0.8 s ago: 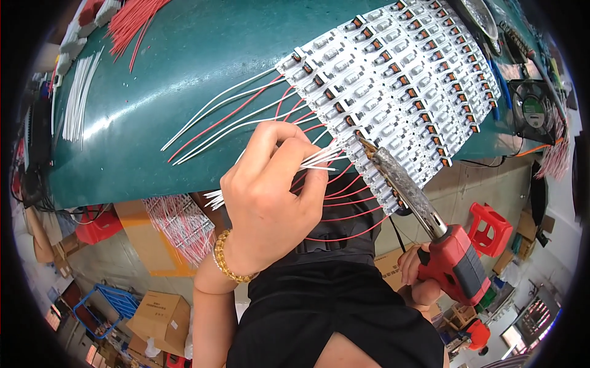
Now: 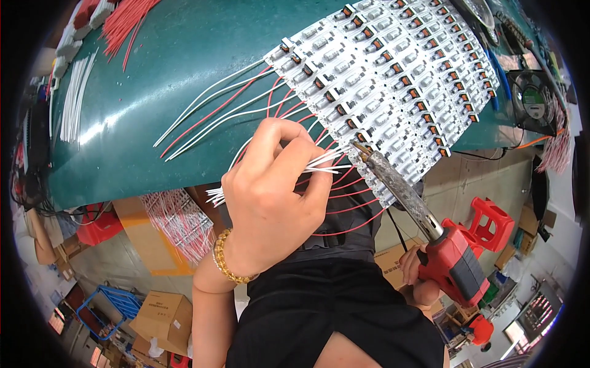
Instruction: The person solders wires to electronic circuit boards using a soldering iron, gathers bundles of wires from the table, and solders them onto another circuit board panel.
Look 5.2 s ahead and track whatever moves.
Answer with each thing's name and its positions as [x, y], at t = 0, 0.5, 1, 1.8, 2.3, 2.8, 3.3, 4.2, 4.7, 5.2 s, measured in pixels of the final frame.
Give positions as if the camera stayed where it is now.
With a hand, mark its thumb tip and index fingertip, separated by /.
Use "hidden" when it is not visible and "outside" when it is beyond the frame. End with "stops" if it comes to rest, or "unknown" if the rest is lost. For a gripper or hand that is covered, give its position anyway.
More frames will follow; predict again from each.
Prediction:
red-handled soldering gun: [437, 236] [437, 240] [434, 241] [442, 240] [442, 217] [444, 238] [429, 245] [435, 253] [436, 253] [429, 252]
bundle of white wires: [278, 176] [290, 181] [291, 179] [292, 175] [253, 185] [288, 193] [298, 191] [307, 196] [303, 197] [302, 197]
left hand: [317, 159]/[311, 157] [327, 170]/[326, 165] unknown
right hand: [403, 271]/[410, 273] [417, 285]/[417, 251] [400, 268]/[406, 271] [417, 286]/[415, 261] [437, 279]/[425, 219] [437, 297]/[425, 230] [424, 293]/[411, 284] [424, 299]/[411, 285] [422, 292]/[411, 284] [404, 295]/[409, 286]

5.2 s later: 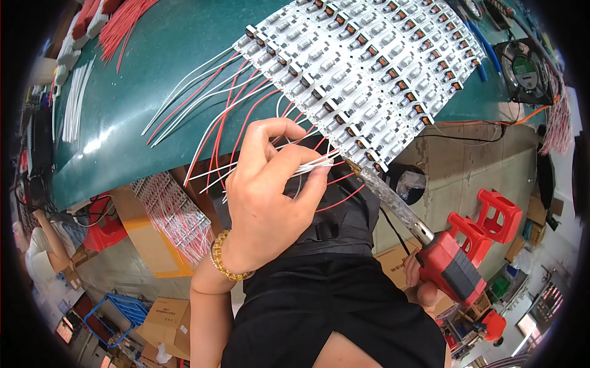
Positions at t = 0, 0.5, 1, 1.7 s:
red-handled soldering gun: [430, 240] [446, 234] [440, 250] [433, 246]
bundle of white wires: [280, 178] [261, 173] [292, 191] [292, 188]
left hand: [318, 168]/[315, 158] [302, 156]/[295, 154] [331, 174]/[323, 172] [330, 175]/[322, 174]
right hand: [405, 288]/[411, 279] [446, 293]/[423, 231] [440, 280]/[417, 284] [408, 292]/[411, 279]

